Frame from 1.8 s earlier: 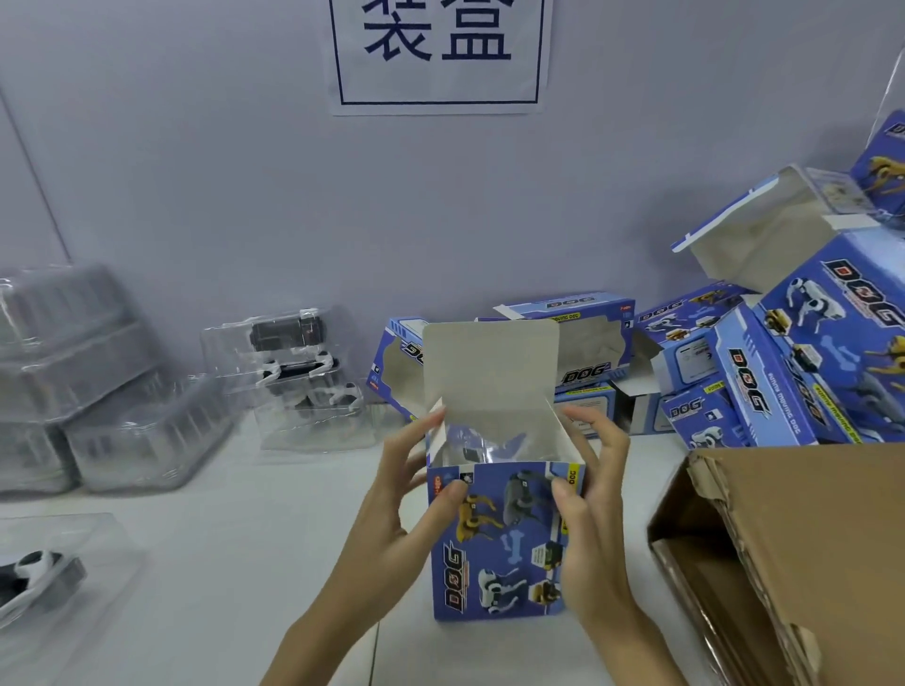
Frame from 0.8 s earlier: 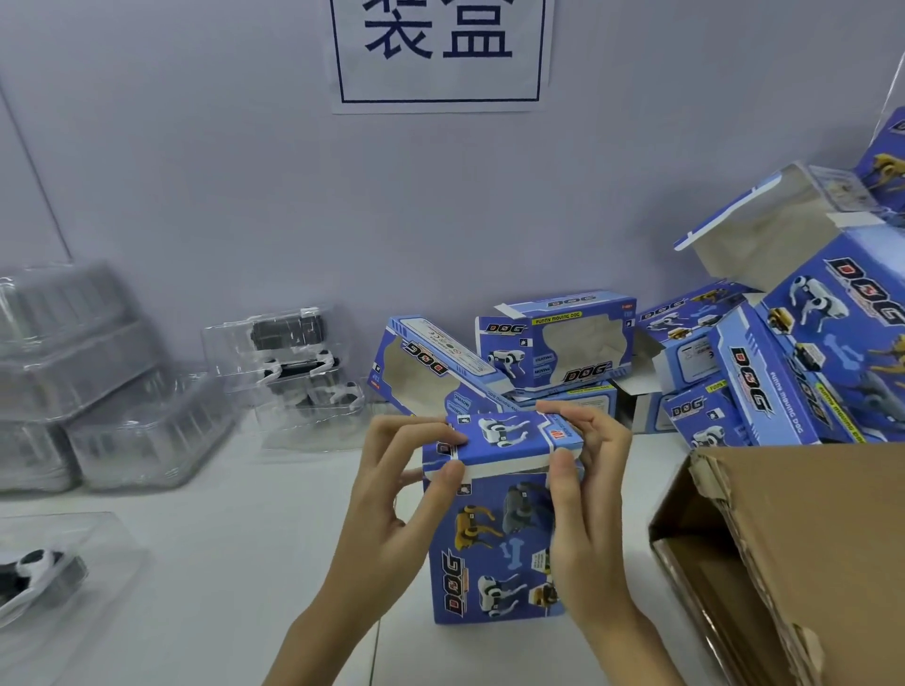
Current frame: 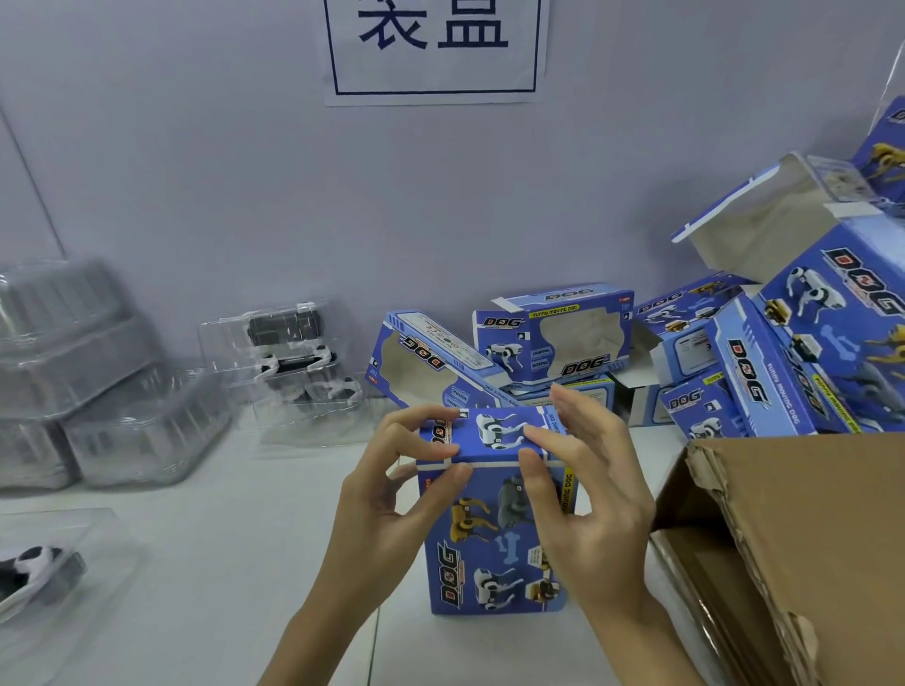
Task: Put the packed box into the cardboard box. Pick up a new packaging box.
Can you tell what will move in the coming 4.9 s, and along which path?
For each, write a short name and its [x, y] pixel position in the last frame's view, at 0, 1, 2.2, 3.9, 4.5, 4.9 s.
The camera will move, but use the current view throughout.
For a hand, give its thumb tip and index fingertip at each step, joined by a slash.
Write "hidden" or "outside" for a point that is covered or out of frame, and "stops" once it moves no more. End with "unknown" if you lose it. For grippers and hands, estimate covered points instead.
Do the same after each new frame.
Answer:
blue DOG toy box: [496, 515] [459, 518] [433, 461] hidden hidden hidden
blue DOG toy box: [433, 371] [433, 371] [433, 371] [433, 371] [443, 382] [457, 402]
left hand: [461, 456]/[452, 446] [395, 427]/[400, 423] [347, 475]/[360, 411] [321, 428]/[377, 455] [348, 446]/[385, 472] [375, 421]/[336, 401]
right hand: [531, 446]/[525, 429] [498, 533]/[489, 444] [502, 455]/[527, 390] unknown

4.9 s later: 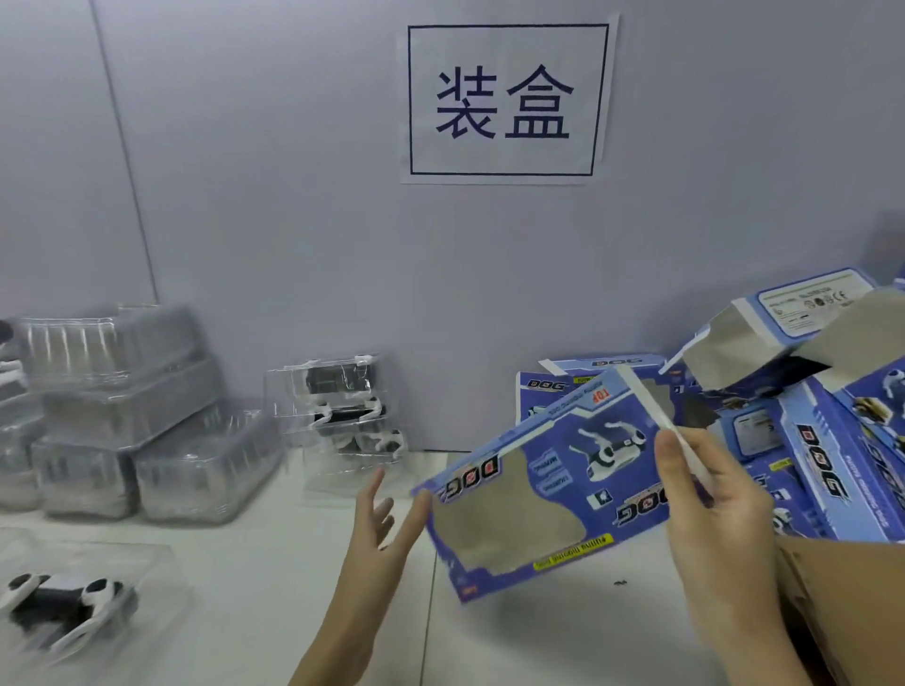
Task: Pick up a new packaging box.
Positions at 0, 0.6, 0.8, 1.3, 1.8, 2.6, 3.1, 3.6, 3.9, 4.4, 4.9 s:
blue DOG toy box: [544, 488] [441, 438] [468, 448] [506, 505] [513, 516] [519, 530] [550, 509] [547, 515] [579, 511] [519, 547] [356, 622]
toy dog in clear plastic tray: [64, 608] [64, 608] [64, 608] [64, 608] [64, 608] [64, 608] [64, 608] [179, 562] [395, 500] [432, 562] [432, 562]
left hand: [434, 485]/[390, 458] [387, 490]/[403, 474] [410, 497]/[422, 483] [482, 576]/[468, 513] [476, 561]/[453, 496] [564, 615]/[488, 487] [394, 515]/[353, 469] [276, 548]/[258, 494] [448, 565]/[453, 491] [392, 462]/[402, 437] [366, 552]/[370, 510]
right hand: [674, 436]/[648, 440] [578, 520]/[567, 509] [472, 554]/[519, 489] [522, 571]/[550, 507] [535, 609]/[559, 544] [488, 588]/[545, 472] [558, 544]/[588, 497] [554, 549]/[582, 503] [596, 538]/[606, 490] [550, 575]/[529, 538] [509, 510]/[512, 521]

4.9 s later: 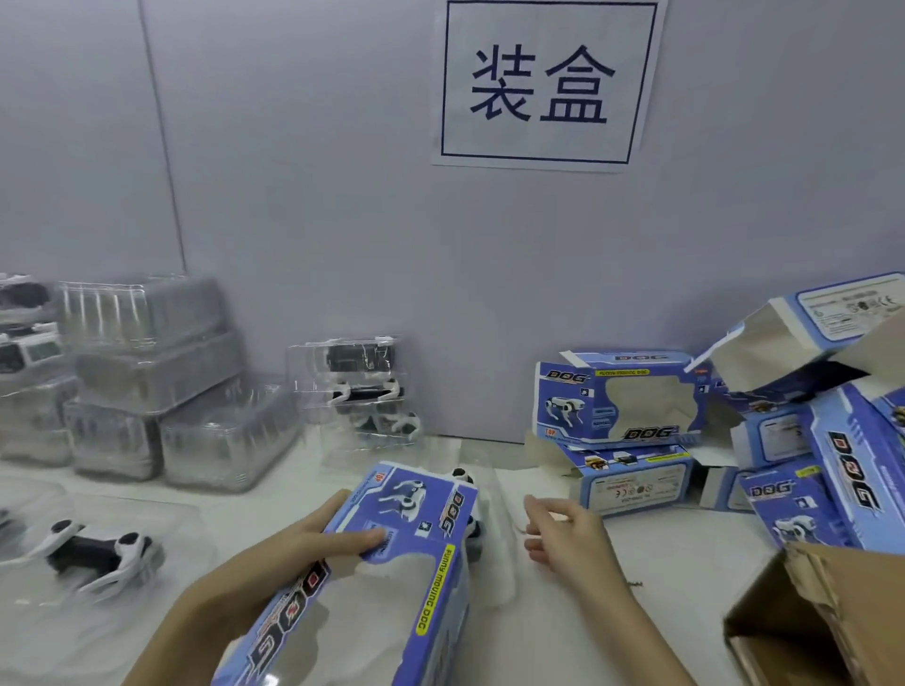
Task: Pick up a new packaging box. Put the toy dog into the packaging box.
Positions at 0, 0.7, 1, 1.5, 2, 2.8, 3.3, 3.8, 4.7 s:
blue DOG toy box: [371, 594] [440, 584] [492, 562] [555, 582] [565, 591] [554, 603] [550, 596] [549, 595] [540, 581]
toy dog in clear plastic tray: [474, 526] [521, 461] [615, 403] [671, 346] [669, 374] [708, 426] hidden hidden hidden
left hand: [383, 528]/[387, 488] [454, 540]/[454, 493] [478, 518]/[468, 459] [532, 552]/[506, 479] [544, 572]/[455, 437] [522, 557]/[485, 499] [516, 547]/[483, 474] [519, 557]/[484, 494] [526, 554]/[503, 489]
right hand: [523, 498]/[526, 510] [503, 511]/[494, 523] [568, 437]/[537, 443] [647, 364]/[596, 363] [606, 404]/[581, 390] [586, 457]/[589, 402] unknown

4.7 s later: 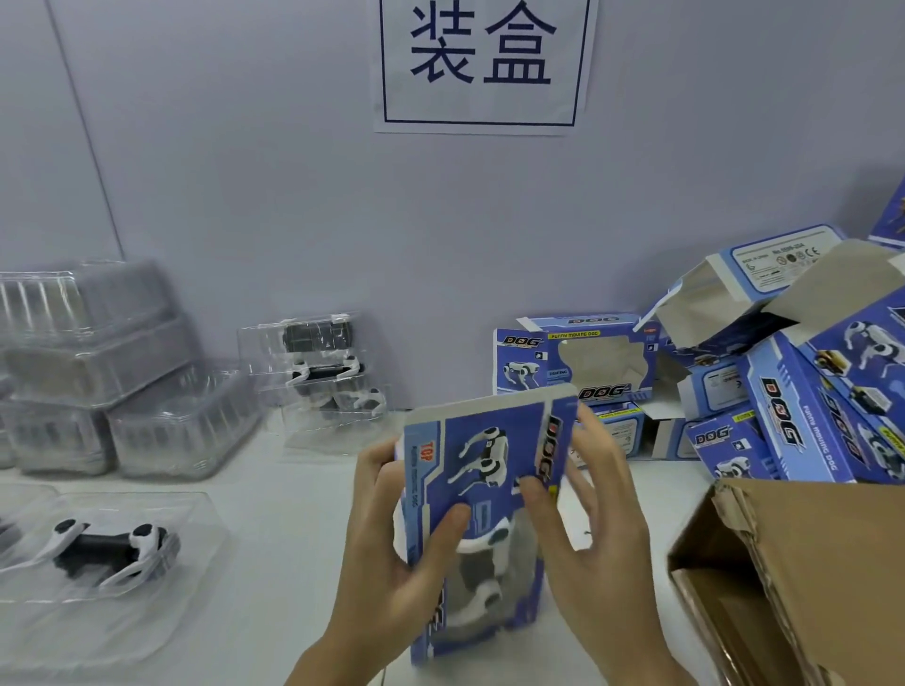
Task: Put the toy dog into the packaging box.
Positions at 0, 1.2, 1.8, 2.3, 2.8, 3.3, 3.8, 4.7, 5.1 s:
blue DOG toy box: [481, 530] [512, 541] [509, 548] [515, 548] [513, 547] [510, 547] [511, 545] [511, 546] [484, 531]
toy dog in clear plastic tray: [484, 569] [508, 472] [510, 476] hidden hidden hidden hidden hidden hidden
left hand: [466, 507]/[444, 448] [487, 517]/[448, 419] [483, 503]/[481, 474] [493, 476]/[450, 445] [484, 478]/[473, 446] [487, 481]/[478, 473] [485, 483]/[475, 442] [490, 490]/[486, 481] [465, 495]/[452, 463]
right hand: [524, 478]/[553, 412] [558, 523]/[597, 451] [584, 473]/[558, 477] [593, 467]/[605, 457] [566, 477]/[580, 440] [565, 479]/[540, 455] [565, 464]/[538, 437] [586, 466]/[545, 456] [527, 618]/[523, 525]

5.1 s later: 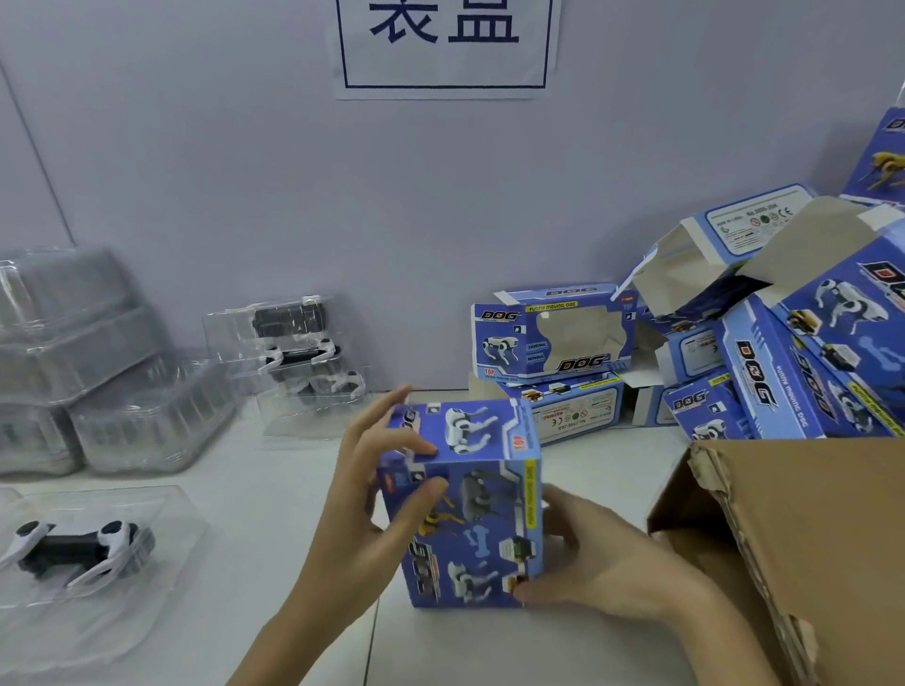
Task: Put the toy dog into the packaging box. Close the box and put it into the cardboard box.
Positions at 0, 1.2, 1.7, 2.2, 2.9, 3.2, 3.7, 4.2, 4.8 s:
blue DOG toy box: [464, 506] [461, 495] [715, 316] outside hidden hidden hidden hidden hidden
toy dog in clear plastic tray: hidden [463, 482] [724, 313] hidden hidden hidden hidden hidden hidden
blue DOG toy box: [553, 334] [553, 334] [553, 334] [553, 334] [553, 334] [515, 319] [397, 244] [373, 445] [381, 468]
left hand: [441, 472]/[427, 441] [380, 502]/[377, 421] [319, 430]/[372, 444] [345, 436]/[392, 475] [425, 538]/[409, 526] [415, 569]/[398, 543] [413, 488]/[397, 442] [445, 484]/[386, 417] [432, 484]/[353, 385]
right hand: [509, 588]/[504, 499] [508, 514]/[515, 473] [664, 396]/[626, 390] outside/[868, 357] [514, 379]/[555, 315] [527, 361]/[529, 269] [465, 310]/[498, 274] [511, 450]/[534, 403] [517, 456]/[514, 425]

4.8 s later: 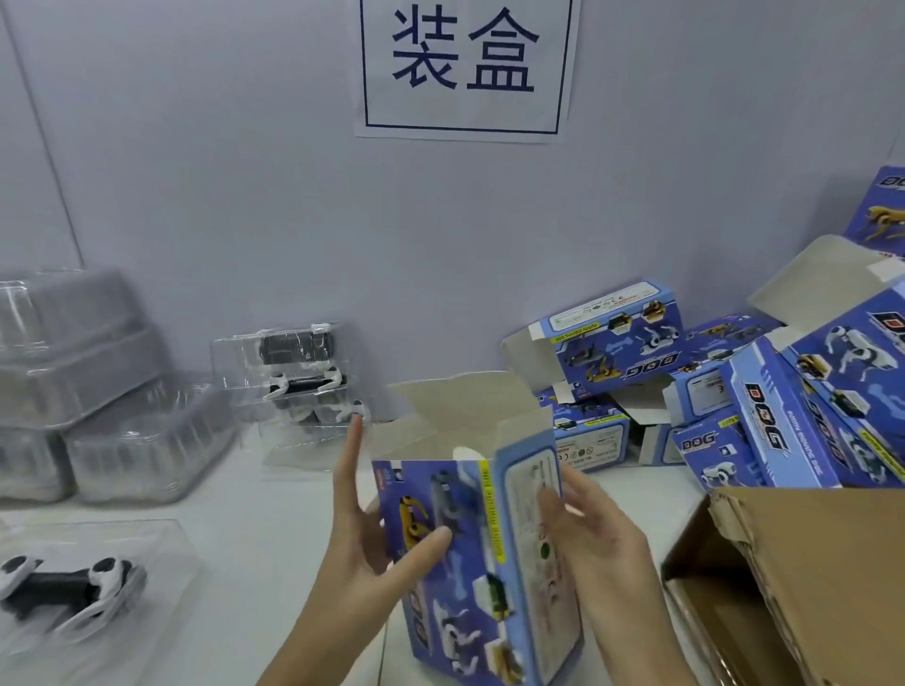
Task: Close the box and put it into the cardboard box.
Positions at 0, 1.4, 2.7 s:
blue DOG toy box: [481, 552] [518, 528] [499, 503]
left hand: [450, 528]/[371, 422] [490, 596]/[429, 469] [213, 547]/[198, 489]
right hand: [538, 500]/[532, 466] [369, 440]/[420, 376] [509, 532]/[584, 437]

